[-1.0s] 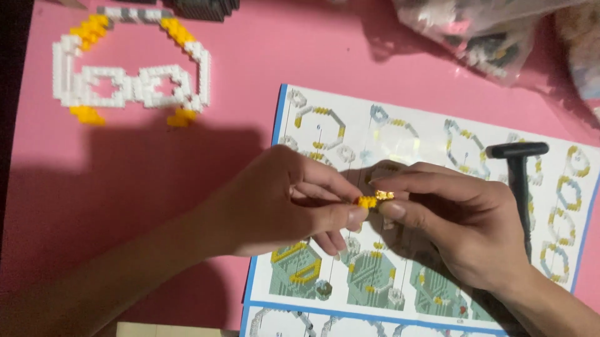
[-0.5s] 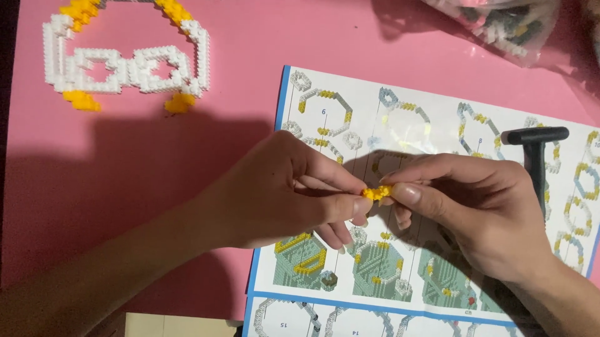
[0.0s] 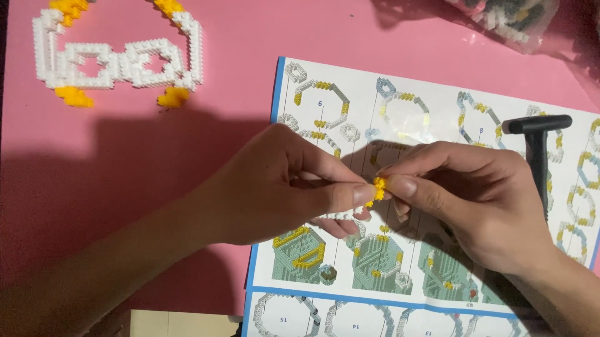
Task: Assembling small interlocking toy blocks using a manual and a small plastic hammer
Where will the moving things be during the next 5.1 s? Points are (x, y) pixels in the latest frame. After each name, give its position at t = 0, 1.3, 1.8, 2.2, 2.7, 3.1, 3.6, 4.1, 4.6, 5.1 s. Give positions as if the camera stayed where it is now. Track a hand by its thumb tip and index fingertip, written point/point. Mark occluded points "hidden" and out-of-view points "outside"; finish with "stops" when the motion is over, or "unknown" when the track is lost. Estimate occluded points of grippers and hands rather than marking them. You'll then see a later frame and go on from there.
white and yellow block strip: (356, 210) (347, 213) (347, 214) (346, 216) (355, 197) (354, 197) (353, 198) (376, 199) (376, 211) (375, 210)
small yellow block: (380, 183) (379, 186) (379, 186) (376, 186) (368, 191) (365, 191) (364, 193) hidden hidden hidden
small black plastic hammer: (538, 159) (538, 159) (538, 159) (538, 159) (538, 159) (538, 159) (538, 159) (538, 159) (561, 188) (453, 226)
left hand: (370, 195)/(382, 202) (367, 196)/(379, 205) (366, 196)/(376, 209) (363, 214)/(372, 216) (351, 207)/(369, 204) (357, 211)/(371, 208) (357, 210)/(309, 231) (363, 223)/(346, 209) (358, 291)/(405, 169) (356, 294)/(397, 171)
right hand: (398, 185)/(388, 182) (398, 187)/(391, 180) (395, 188)/(391, 181) (395, 191)/(390, 181) (385, 196)/(376, 190) (380, 195)/(378, 191) (375, 196)/(375, 193) (448, 215)/(438, 167) (574, 255)/(585, 255) (505, 296)/(472, 327)

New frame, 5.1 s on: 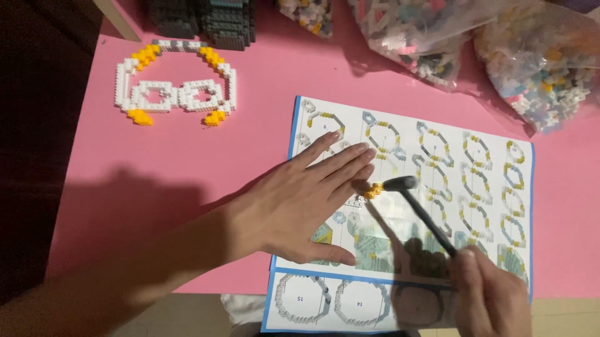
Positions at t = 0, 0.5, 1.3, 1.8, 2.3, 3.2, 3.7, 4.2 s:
white and yellow block strip: (362, 197) (360, 196) (372, 232) (330, 175) (343, 168) (331, 175) (334, 181) (344, 178)
small black plastic hammer: (419, 210) (416, 211) (458, 186) (458, 184) (469, 205) (461, 186) stops
left hand: (355, 264)/(373, 167) (353, 270)/(375, 165) (375, 233)/(371, 231) (362, 176)/(338, 162) (355, 177)/(339, 169) (343, 165)/(346, 166) (345, 174)/(343, 170) (359, 162)/(359, 174)
right hand: (463, 256)/(448, 291) (455, 254)/(458, 283) (498, 217)/(495, 228) (492, 212)/(486, 225) (491, 238)/(509, 226) (587, 111)/(581, 109) outside/(590, 96) (487, 209)/(486, 219)

